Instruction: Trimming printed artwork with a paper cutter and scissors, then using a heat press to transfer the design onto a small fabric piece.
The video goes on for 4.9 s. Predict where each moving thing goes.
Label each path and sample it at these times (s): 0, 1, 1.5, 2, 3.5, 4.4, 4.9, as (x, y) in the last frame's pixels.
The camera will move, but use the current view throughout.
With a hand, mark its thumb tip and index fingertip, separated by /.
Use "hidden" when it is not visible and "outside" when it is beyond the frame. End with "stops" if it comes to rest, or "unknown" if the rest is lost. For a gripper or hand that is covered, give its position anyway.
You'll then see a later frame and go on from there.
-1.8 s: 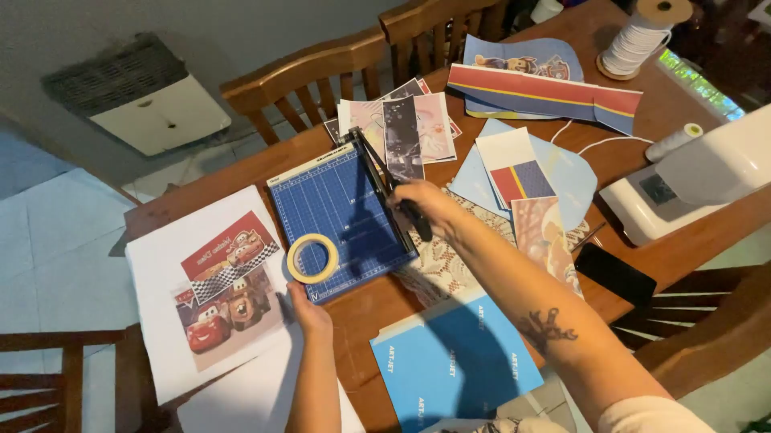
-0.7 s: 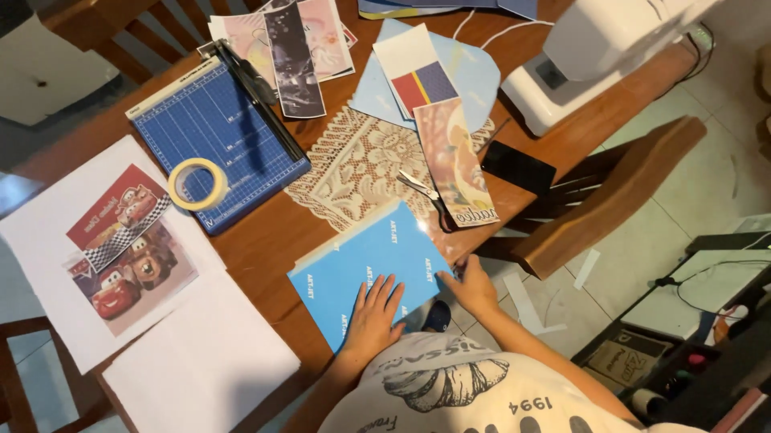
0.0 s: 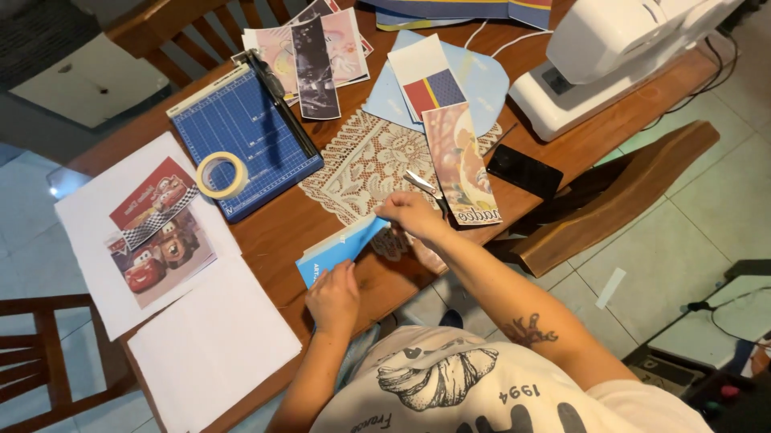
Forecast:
large cartoon child print with blue back: (346, 249) (344, 262) (345, 244) (343, 228) (370, 210) stops
narrow cartoon print strip with lettering: (461, 164) (461, 164) (461, 164) (456, 163) (308, 293) (372, 315) (356, 304)
left hand: (352, 266)/(348, 265) (306, 263)/(303, 266) (324, 216)/(320, 212) (383, 255)/(370, 231) (314, 296)/(301, 295) (312, 297)/(309, 290) (299, 257)/(300, 256)
right hand: (377, 208)/(388, 215) (394, 263)/(401, 264) (414, 247)/(417, 244) (474, 213)/(464, 199) (409, 246)/(398, 224) (434, 301)/(433, 294) (417, 294)/(413, 291)

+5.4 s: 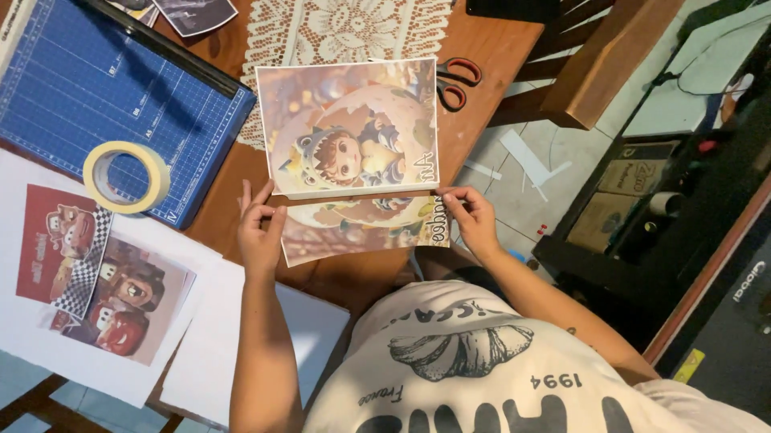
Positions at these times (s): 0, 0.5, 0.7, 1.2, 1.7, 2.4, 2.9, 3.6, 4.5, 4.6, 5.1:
narrow cartoon print strip with lettering: (365, 225) (365, 217) (366, 212) (368, 208) stops
left hand: (284, 207)/(280, 218) (282, 188)/(279, 203) (289, 225)/(292, 241) (301, 244)/(306, 257) stops
right hand: (443, 194)/(442, 198) (438, 184)/(445, 194) (415, 148)/(428, 152) (396, 134)/(409, 134) stops

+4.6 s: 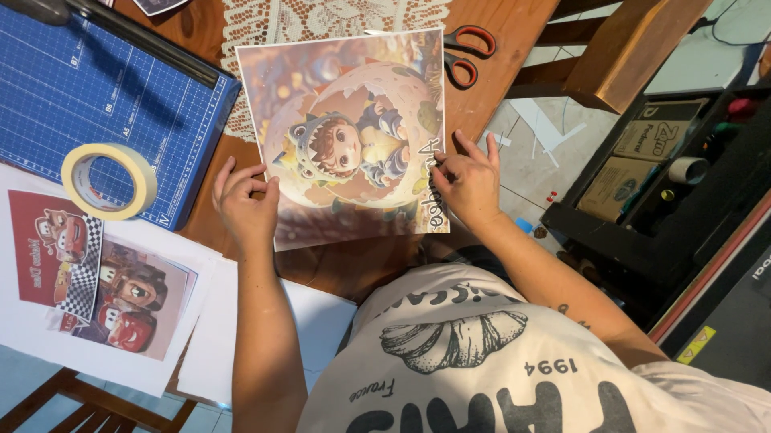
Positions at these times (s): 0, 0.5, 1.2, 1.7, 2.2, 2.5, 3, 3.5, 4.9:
large cartoon child print with blue back: (345, 111) (345, 111) (345, 111) (345, 111) (345, 111) (345, 111) (345, 111) (345, 111) (418, 149)
narrow cartoon print strip with lettering: (359, 207) (359, 207) (359, 206) (359, 206) (360, 206) (361, 206) (361, 206) (361, 206) (342, 211)
left hand: (277, 180)/(271, 193) (276, 180)/(271, 193) (277, 179)/(271, 194) (278, 179)/(272, 194) (279, 180)/(272, 194) (279, 179)/(272, 194) (278, 181)/(272, 194) (279, 180)/(273, 193) (391, 196)/(400, 186)
right hand: (434, 170)/(441, 177) (434, 170)/(442, 177) (434, 170)/(442, 177) (434, 170)/(443, 176) (435, 169)/(443, 176) (434, 170)/(444, 177) (434, 169)/(444, 176) (435, 169)/(443, 176) (406, 237)/(409, 242)

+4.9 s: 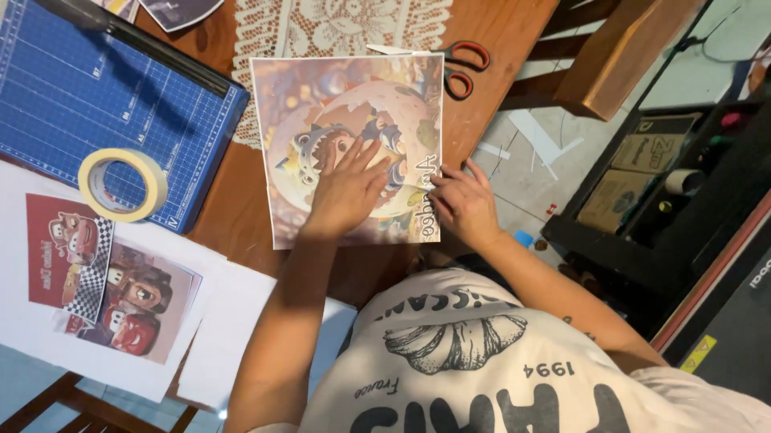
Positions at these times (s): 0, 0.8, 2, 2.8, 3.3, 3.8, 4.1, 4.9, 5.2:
blue guillotine paper cutter: (110, 106) (110, 106) (110, 106) (110, 106) (104, 118) (181, 155) (238, 191) stops
roll of masking tape: (123, 184) (123, 184) (123, 184) (100, 299) (131, 294) stops
large cartoon child print with blue back: (349, 124) (354, 121) (398, 27) stops
narrow cartoon print strip with lettering: (365, 219) (365, 282) (492, 117) (125, 171) (124, 130) (202, 175) (268, 204) stops
left hand: (386, 176)/(389, 163) (392, 178)/(394, 156) (375, 73)/(386, 20) (126, 275)/(103, 283) (143, 216)/(130, 221) (251, 242)/(219, 246) (302, 265)/(258, 282) (306, 200)/(255, 186) (309, 198)/(259, 185)
right hand: (427, 194)/(433, 194) (396, 339)/(399, 333) (637, 76)/(652, 71) (200, 125)/(195, 114) (199, 78)/(215, 80) (279, 120)/(293, 124) (349, 153)/(356, 160) (243, 135)/(271, 156) (341, 164)/(359, 139)

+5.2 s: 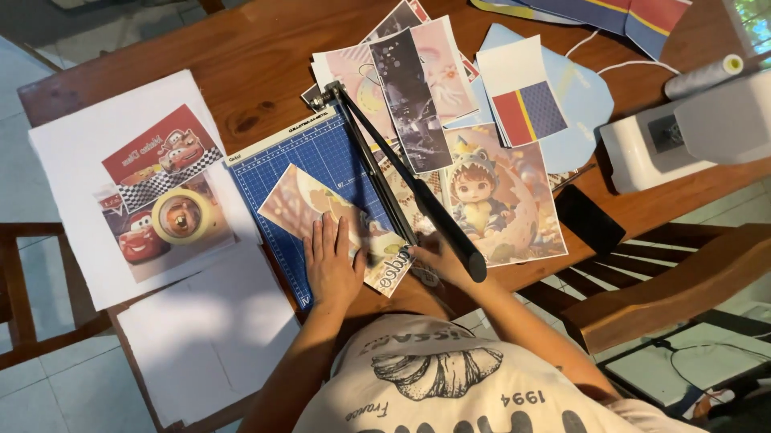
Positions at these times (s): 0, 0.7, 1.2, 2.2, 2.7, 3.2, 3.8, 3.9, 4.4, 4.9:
narrow cartoon print strip with lettering: (337, 230) (369, 217) (367, 215) (359, 202) (353, 191) stops
left hand: (364, 250)/(344, 218) (385, 242)/(367, 204) (390, 238)/(367, 202) (376, 210)/(348, 168) (353, 182)/(329, 144) stops
right hand: (407, 247)/(426, 240) (424, 265)/(428, 272) (427, 261)/(431, 265) (365, 138)/(369, 142) (354, 121)/(360, 130) (353, 115)/(356, 124) (349, 113)/(353, 120) (349, 113)/(354, 120) (349, 116)/(356, 125) (372, 150)/(378, 161)

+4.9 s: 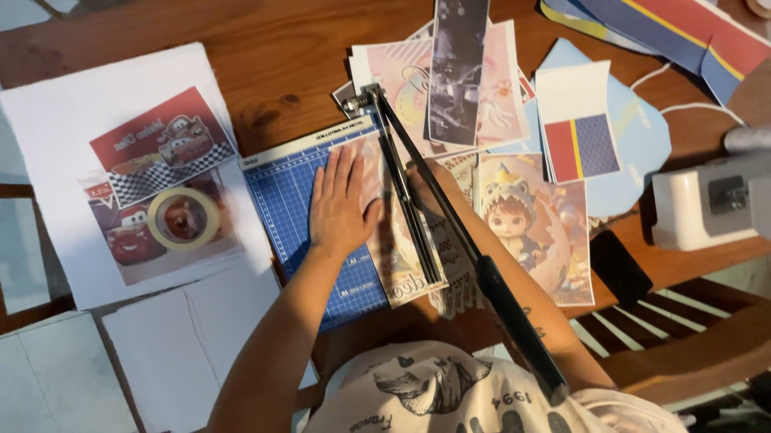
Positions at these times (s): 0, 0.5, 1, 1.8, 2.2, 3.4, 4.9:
blue guillotine paper cutter: (335, 221) (335, 221) (335, 221) (335, 221) (335, 221) (340, 223) (322, 113)
narrow cartoon print strip with lettering: (387, 219) (390, 224) (392, 230) (394, 234) (398, 235) (412, 244) (412, 244)
left hand: (383, 201)/(361, 156) (382, 203)/(363, 158) (382, 204)/(363, 162) (383, 204)/(365, 162) (383, 202)/(366, 161) (314, 245)/(269, 236) (384, 239)/(373, 213)
right hand: (408, 170)/(410, 179) (434, 256)/(434, 257) (446, 285)/(448, 283) (463, 340)/(469, 293) (466, 282)/(456, 269) (518, 324)/(483, 269) (502, 273)/(534, 247)

